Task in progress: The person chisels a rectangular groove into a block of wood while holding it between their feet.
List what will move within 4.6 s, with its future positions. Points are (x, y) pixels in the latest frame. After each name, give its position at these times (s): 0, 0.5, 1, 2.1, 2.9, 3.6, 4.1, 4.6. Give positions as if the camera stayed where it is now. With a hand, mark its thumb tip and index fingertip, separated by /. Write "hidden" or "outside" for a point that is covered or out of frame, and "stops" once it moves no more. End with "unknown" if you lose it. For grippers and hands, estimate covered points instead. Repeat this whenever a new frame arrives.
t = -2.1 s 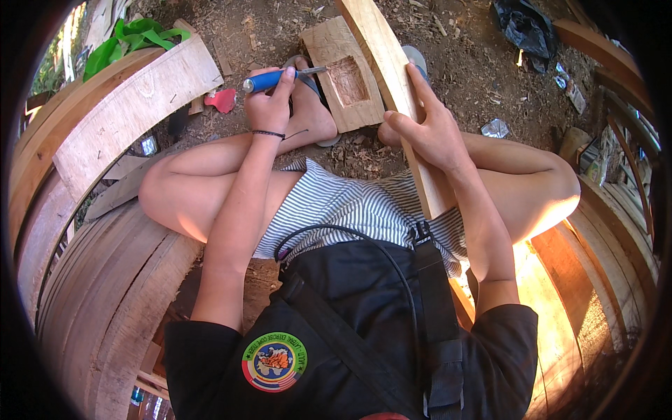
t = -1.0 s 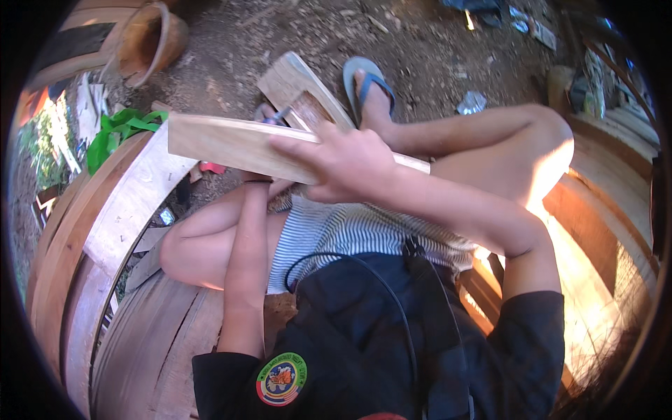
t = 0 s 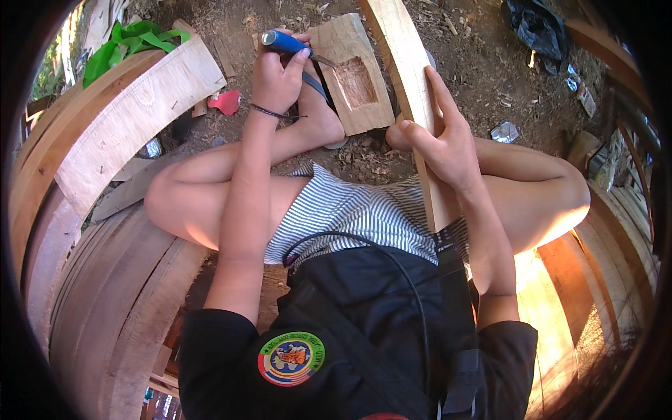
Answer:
blue-handled chisel: (298, 48) (308, 49) (316, 49) (319, 32) (319, 20) (306, 49) (331, 75) (372, 147)
long light wooden plank: (419, 105) (428, 100) (425, 99) (350, 32) (415, 97) stops
left hand: (304, 51)/(292, 35) (314, 53)/(305, 36) (322, 56)/(318, 38) (326, 45)/(319, 19) (324, 13)/(310, 11) (303, 36)/(293, 30) (336, 64)/(317, 57) (381, 143)/(375, 129)
right hand: (409, 125)/(434, 68) (417, 122)/(441, 69) (414, 125)/(436, 74) (373, 95)/outside (411, 113)/(425, 80) (404, 109)/(425, 69) (406, 112)/(427, 72) (407, 115)/(426, 73)

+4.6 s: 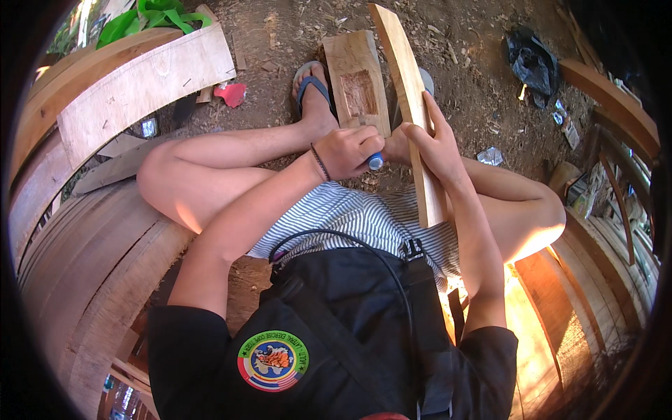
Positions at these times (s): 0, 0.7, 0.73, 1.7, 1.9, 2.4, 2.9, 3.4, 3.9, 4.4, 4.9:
blue-handled chisel: (371, 153) (348, 68) (343, 63) (324, 44) (323, 45) (322, 45) (323, 45) (322, 46) (322, 47) (325, 44) (331, 41)
long light wooden plank: (415, 110) (420, 109) (420, 110) (421, 109) (420, 109) (419, 110) (419, 109) (418, 110) (417, 111) (414, 108) (373, 83)
left hand: (379, 151)/(376, 137) (362, 76)/(352, 60) (356, 71)/(345, 56) (331, 44)/(326, 35) (332, 44)/(326, 35) (331, 44)/(326, 36) (330, 45)/(325, 36) (330, 44)/(325, 35) (330, 44)/(326, 37) (340, 49)/(334, 41) (358, 56)/(347, 33)

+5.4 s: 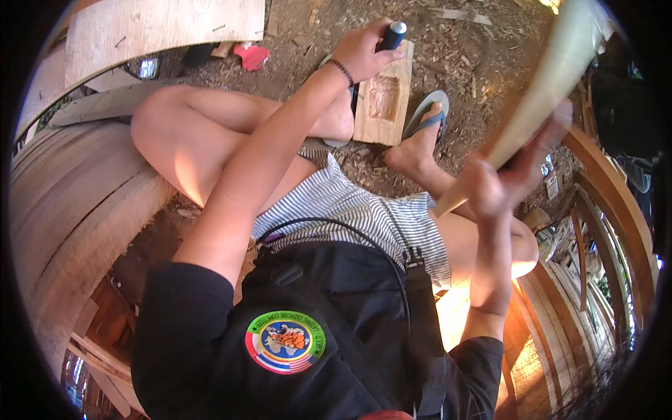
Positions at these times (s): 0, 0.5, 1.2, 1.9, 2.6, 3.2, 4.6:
blue-handled chisel: (388, 44) (399, 67) (389, 43) (391, 49) (404, 55) (385, 34) (389, 40)
long light wooden plank: (525, 118) (480, 100) (448, 137) (447, 137) (495, 116) (472, 134) (468, 132)
left hand: (401, 55)/(396, 33) (410, 60)/(403, 34) (396, 49)/(391, 31) (399, 58)/(395, 39) (414, 65)/(410, 43) (392, 31)/(381, 17) (398, 43)/(392, 39)
right hand: (438, 150)/(470, 86) (473, 137)/(520, 83) (454, 146)/(451, 131) (450, 149)/(451, 132) (450, 158)/(505, 99) (458, 160)/(483, 134) (454, 160)/(480, 134)

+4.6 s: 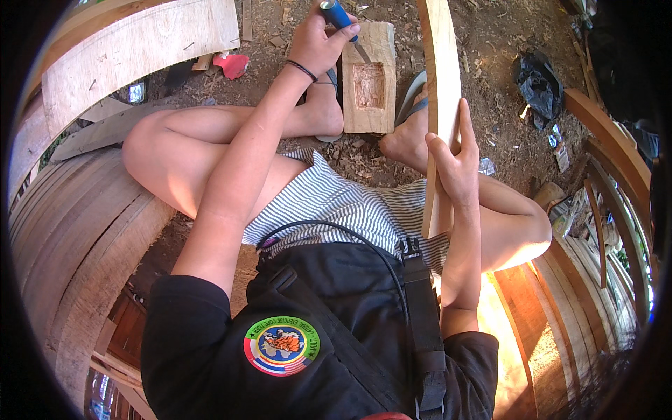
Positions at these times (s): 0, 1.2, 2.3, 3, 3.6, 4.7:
blue-handled chisel: (344, 25) (376, 42) (341, 23) (337, 22) (341, 24) hidden
long light wooden plank: (445, 105) (451, 91) (461, 104) (455, 103) (452, 104) (406, 88)
left hand: (353, 27)/(348, 24) (392, 45)/(381, 25) (344, 19)/(332, 12) (345, 23)/(336, 19) (350, 24)/(338, 23) (384, 51)/(382, 31)
right hand: (432, 138)/(461, 104) (432, 159)/(482, 86) (447, 138)/(475, 99) (442, 136)/(470, 99) (439, 137)/(468, 100) (413, 160)/(453, 94)

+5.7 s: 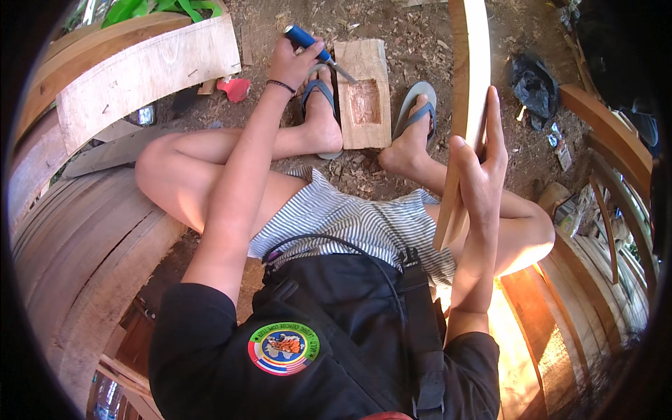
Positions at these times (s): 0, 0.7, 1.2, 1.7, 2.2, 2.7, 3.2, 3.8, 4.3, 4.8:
blue-handled chisel: (318, 51) (329, 47) (330, 48) (331, 49) (330, 50) (330, 48) (329, 48) (329, 48) (356, 51) (361, 47)
long light wooden plank: (469, 110) (448, 110) (449, 109) (448, 112) (444, 111) (444, 113) (443, 113) (441, 113) (467, 110) (440, 96)
left hand: (320, 42)/(310, 38) (334, 46)/(323, 37) (333, 47)/(326, 38) (337, 49)/(327, 40) (335, 47)/(329, 41) (334, 48)/(328, 44) (333, 48)/(326, 42) (336, 46)/(327, 41) (367, 56)/(354, 44) (374, 60)/(363, 37)
right hand: (453, 139)/(489, 89) (436, 138)/(466, 96) (436, 136)/(468, 95) (434, 139)/(466, 98) (431, 139)/(462, 99) (431, 140)/(461, 100) (430, 140)/(460, 101) (428, 140)/(458, 99) (451, 139)/(489, 69) (409, 142)/(433, 69)

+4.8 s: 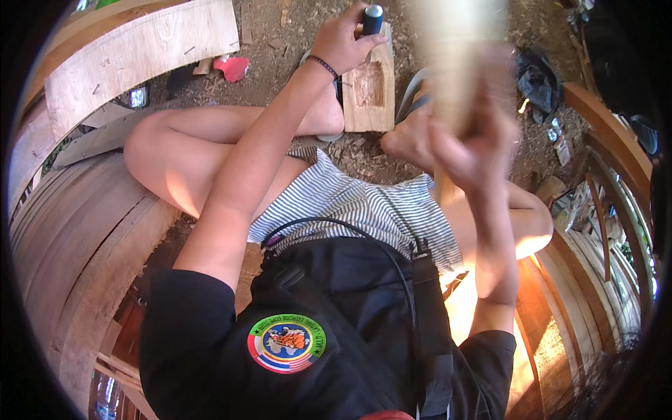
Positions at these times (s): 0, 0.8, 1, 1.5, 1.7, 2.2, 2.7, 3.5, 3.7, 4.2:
blue-handled chisel: (371, 28) (318, 20) (344, 33) (343, 31) (343, 31) (345, 30) (373, 32) (327, 29) (342, 26) (344, 24)
long light wooden plank: (457, 84) (430, 108) (421, 113) (415, 116) (415, 117) (415, 117) (470, 108) (457, 93) stops
left hand: (383, 43)/(374, 19) (319, 13)/(312, 7) (350, 31)/(343, 21) (350, 31)/(340, 20) (350, 30)/(342, 22) (352, 31)/(348, 25) (387, 37)/(373, 26) (334, 19)/(324, 18) (344, 14)/(333, 10) (348, 19)/(339, 20)
right hand: (422, 127)/(451, 56) (421, 133)/(448, 106) (410, 140)/(442, 107) (404, 141)/(437, 111) (403, 140)/(437, 111) (402, 142)/(437, 113) (456, 144)/(496, 86) (443, 126)/(476, 77) (445, 123)/(475, 91) (443, 120)/(472, 88)

